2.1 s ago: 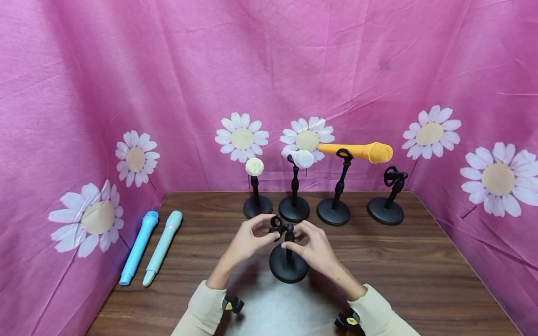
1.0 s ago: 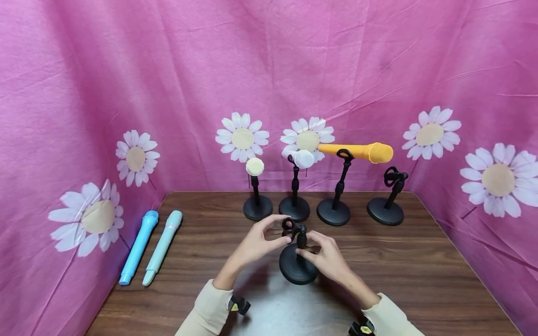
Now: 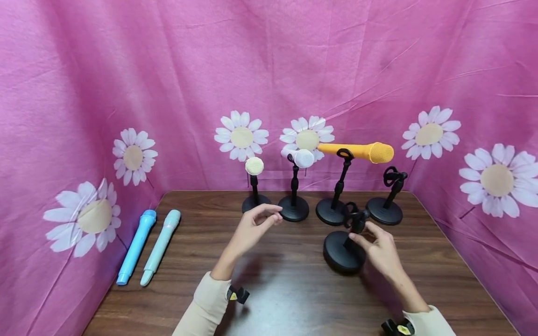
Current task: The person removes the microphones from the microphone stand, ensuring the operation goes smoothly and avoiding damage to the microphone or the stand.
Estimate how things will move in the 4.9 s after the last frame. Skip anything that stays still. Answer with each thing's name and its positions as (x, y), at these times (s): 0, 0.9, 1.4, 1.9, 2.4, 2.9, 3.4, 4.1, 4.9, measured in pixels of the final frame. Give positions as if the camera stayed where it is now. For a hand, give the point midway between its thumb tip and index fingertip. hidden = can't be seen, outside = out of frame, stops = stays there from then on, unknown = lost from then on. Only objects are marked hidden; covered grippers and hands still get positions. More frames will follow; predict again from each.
black microphone stand: (351, 240) (411, 227) (418, 230) stops
cream microphone: (254, 166) (254, 166) (254, 166) (254, 166) (254, 166) (254, 166) (254, 166) (254, 166) (263, 172)
left hand: (285, 215) (255, 189) (239, 169) (247, 164) (254, 166) (254, 165) (255, 165) (257, 164) (265, 174)
right hand: (357, 234) (424, 217) (435, 220) (431, 224) (439, 218) (354, 216) (280, 204) (257, 183) (258, 189)

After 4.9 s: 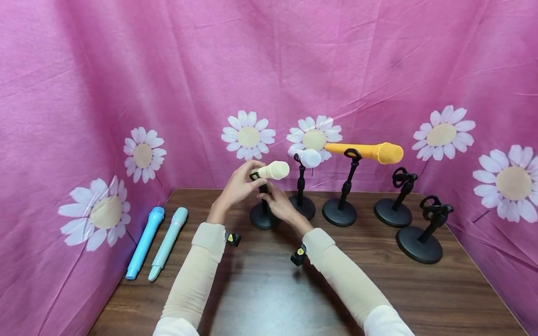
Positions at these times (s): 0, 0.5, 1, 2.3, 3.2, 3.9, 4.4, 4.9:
black microphone stand: (264, 202) (270, 214) (282, 229) (293, 243) stops
cream microphone: (269, 172) (276, 179) (290, 191) (307, 208) (302, 207) (284, 211) (278, 212) (279, 212)
left hand: (271, 174) (277, 183) (292, 198) (305, 213) (299, 213) (289, 214) (281, 218) (286, 219)
right hand: (264, 189) (269, 201) (281, 216) (296, 234) stops

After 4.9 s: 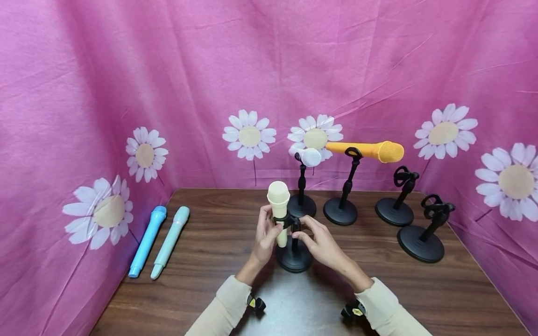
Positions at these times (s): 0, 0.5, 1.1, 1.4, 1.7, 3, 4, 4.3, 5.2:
cream microphone: (279, 211) (279, 211) (280, 211) (281, 211) (280, 210) (276, 196) (253, 155) (254, 159) (239, 165)
left hand: (287, 218) (296, 206) (297, 206) (298, 205) (297, 204) (291, 188) (271, 136) (271, 138) (256, 150)

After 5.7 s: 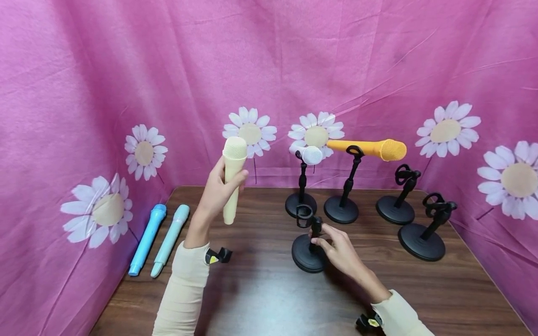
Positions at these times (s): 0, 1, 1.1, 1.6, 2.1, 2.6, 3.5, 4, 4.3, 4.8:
black microphone stand: (313, 242) (369, 232) (373, 232) (381, 226) (384, 225) stops
cream microphone: (232, 180) (203, 219) (201, 222) (192, 231) (189, 235) (187, 237) (184, 239) (184, 238) (183, 239) (182, 243)
left hand: (249, 167) (214, 203) (211, 206) (202, 214) (198, 220) (197, 225) (192, 231) (192, 229) (194, 224) (222, 206)
right hand: (317, 239) (378, 226) (381, 226) (390, 221) (394, 219) (395, 218) (396, 217) (402, 216) (391, 214) (362, 200)

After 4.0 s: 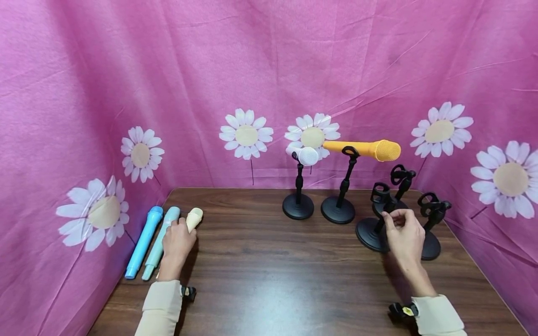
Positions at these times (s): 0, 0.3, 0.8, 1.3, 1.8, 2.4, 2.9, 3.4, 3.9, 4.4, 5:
tall black microphone stand: (344, 187) (344, 187) (344, 187) (344, 187) (344, 189) (344, 197) (342, 208) (328, 215) (311, 222) (302, 225) (300, 226)
orange microphone: (363, 148) (363, 148) (363, 148) (363, 148) (364, 150) (365, 159) (361, 168) (344, 174) (329, 180) (320, 186) (316, 184)
left hand: (189, 231) (191, 226) (219, 208) (261, 196) (290, 192) (302, 184) (309, 177) (311, 177) (310, 181) (306, 190) (305, 189)
right hand: (398, 216) (387, 213) (358, 200) (350, 185) (349, 184) (348, 195) (345, 204) (328, 212) (312, 220) (302, 226) (299, 227)

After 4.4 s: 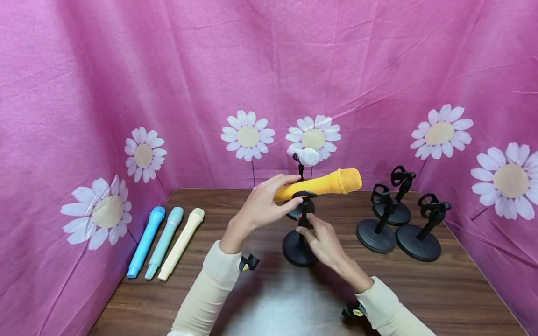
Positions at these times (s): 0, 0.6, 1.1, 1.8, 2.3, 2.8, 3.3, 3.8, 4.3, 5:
orange microphone: (320, 186) (316, 185) (315, 183) (302, 180) (291, 185) (285, 189) stops
left hand: (307, 190) (306, 189) (304, 190) (297, 192) (293, 193) (292, 198) (290, 195) (292, 177) (296, 177) (296, 174)

